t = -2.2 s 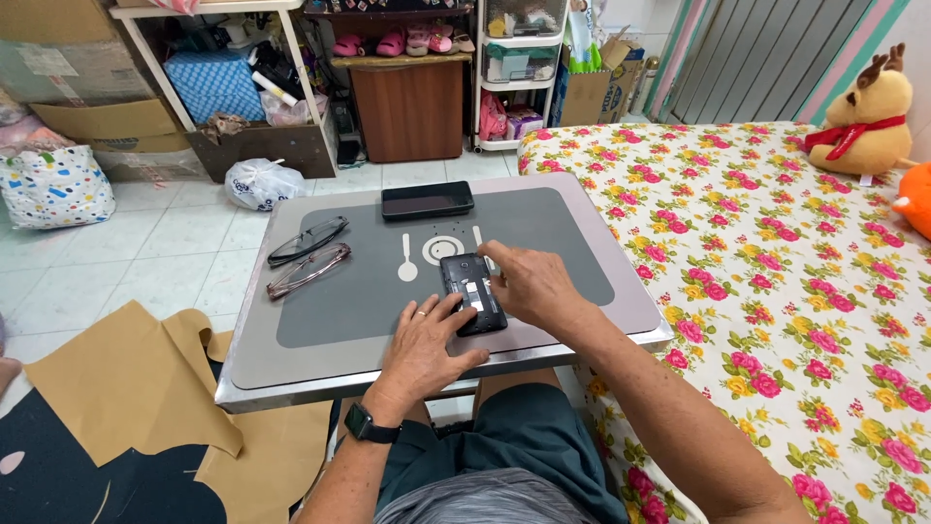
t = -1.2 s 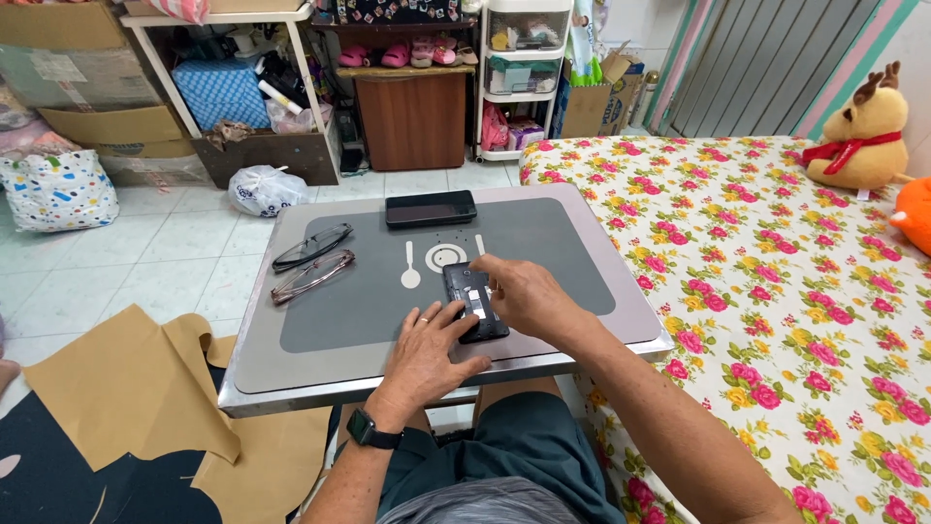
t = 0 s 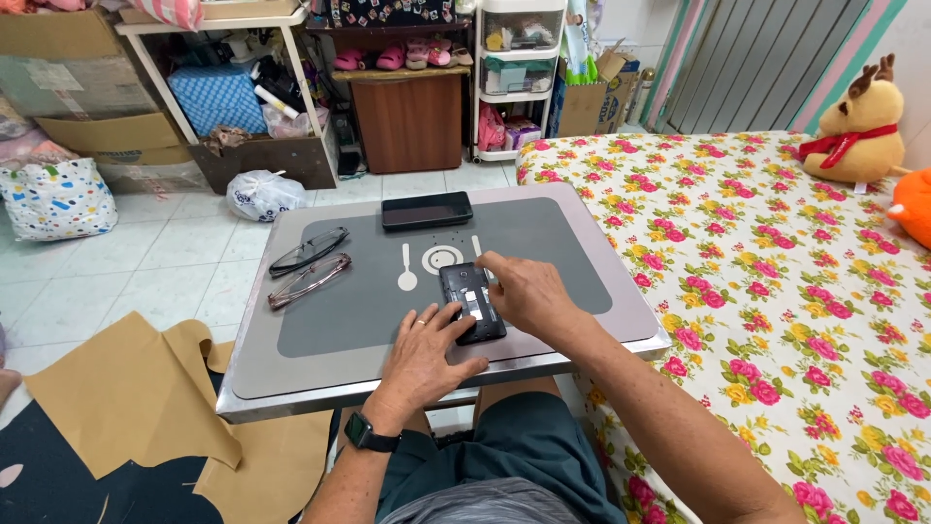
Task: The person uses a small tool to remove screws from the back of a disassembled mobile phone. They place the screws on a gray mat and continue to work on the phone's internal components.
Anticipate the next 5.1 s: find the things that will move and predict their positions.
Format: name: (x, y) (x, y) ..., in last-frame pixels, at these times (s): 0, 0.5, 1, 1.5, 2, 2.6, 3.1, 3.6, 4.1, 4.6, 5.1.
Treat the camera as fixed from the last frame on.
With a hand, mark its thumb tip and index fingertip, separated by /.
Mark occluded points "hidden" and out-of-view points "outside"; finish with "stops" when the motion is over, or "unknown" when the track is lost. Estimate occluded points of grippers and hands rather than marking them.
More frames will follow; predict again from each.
right hand: (493, 287)/(483, 267) (490, 290)/(480, 269) (488, 295)/(463, 276) (491, 288)/(481, 268) (491, 290)/(487, 278) (492, 284)/(488, 271) (491, 287)/(482, 272) (494, 285)/(484, 272) (492, 286)/(482, 268) stops

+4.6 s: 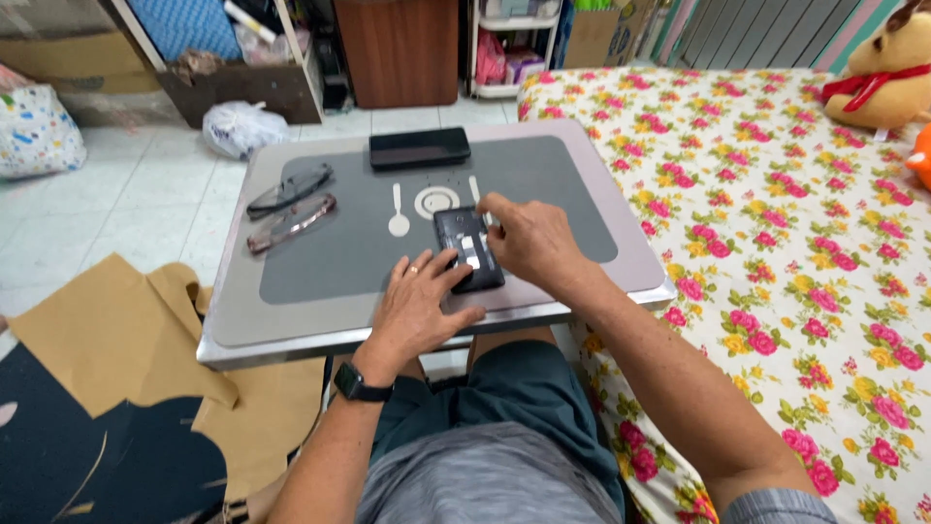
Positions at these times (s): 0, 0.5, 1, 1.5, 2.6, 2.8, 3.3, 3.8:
small gold precision screwdriver: (493, 223) (504, 225) (507, 227) (509, 223) (525, 217) (521, 207) (507, 169) (497, 168)
left hand: (486, 311)/(471, 268) (484, 311)/(468, 268) (479, 312)/(470, 267) (486, 302)/(477, 262) (436, 291)/(432, 248) (437, 290)/(438, 251) (442, 206)/(437, 206) (453, 197)/(448, 200)
right hand: (493, 231)/(485, 213) (494, 229)/(484, 207) (508, 231)/(478, 202) (492, 225)/(485, 198) (527, 221)/(507, 195) (526, 208)/(510, 181) (512, 165)/(512, 142) (501, 166)/(499, 144)

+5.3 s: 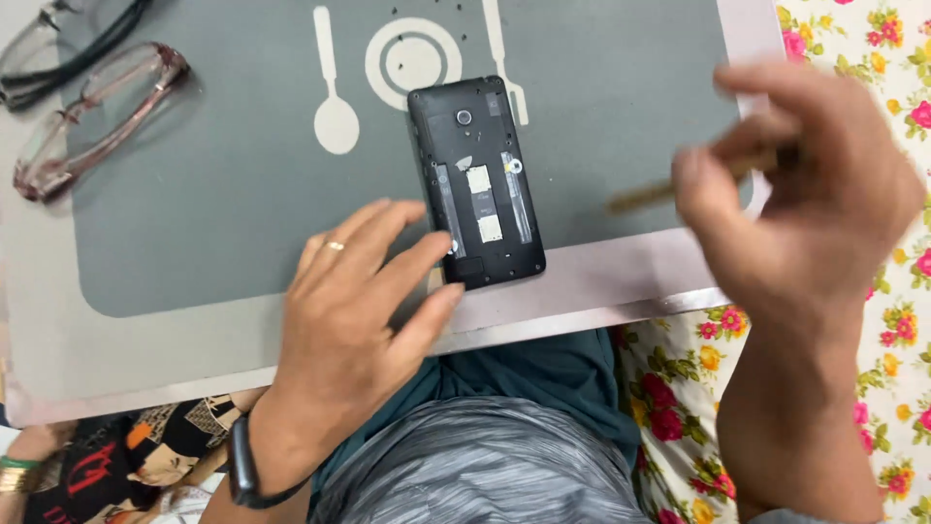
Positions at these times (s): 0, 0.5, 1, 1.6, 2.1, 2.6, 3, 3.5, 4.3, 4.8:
small gold precision screwdriver: (684, 185) (631, 258) (623, 256) (591, 271) (586, 265) (592, 266) (561, 276) (589, 274) hidden hidden
left hand: (451, 278)/(442, 249) (472, 304)/(464, 253) (472, 302)/(464, 252) (469, 307)/(463, 267) (466, 308)/(461, 265) (466, 308)/(463, 263) (466, 308)/(466, 263) (470, 309)/(469, 261) (490, 332)/(494, 266) (524, 402)/(518, 278)
right hand: (707, 150)/(735, 79) (660, 214)/(657, 197) (653, 214)/(639, 201) (605, 266)/(581, 235) (581, 247)/(559, 221) (586, 253)/(572, 224) (577, 243)/(557, 240) (575, 249)/(517, 213) (539, 250)/(504, 216) (559, 254)/(524, 210)

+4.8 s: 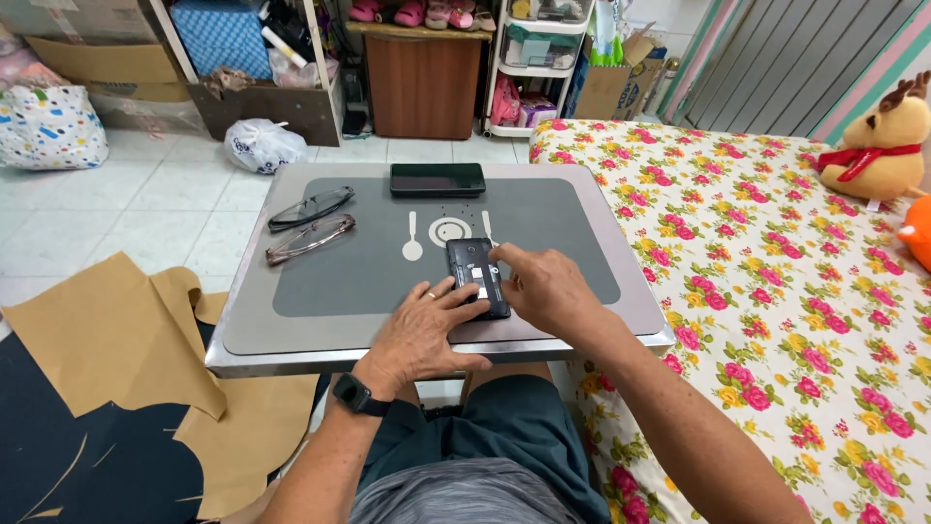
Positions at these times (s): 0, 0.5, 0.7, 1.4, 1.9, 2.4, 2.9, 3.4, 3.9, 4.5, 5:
left hand: (496, 367)/(494, 306) (495, 375)/(497, 306) (488, 370)/(492, 309) (486, 367)/(489, 307) (485, 367)/(490, 307) (487, 366)/(488, 306) (483, 367)/(487, 308) (482, 366)/(487, 307) (486, 368)/(487, 306) (475, 365)/(480, 301) (477, 365)/(474, 285)

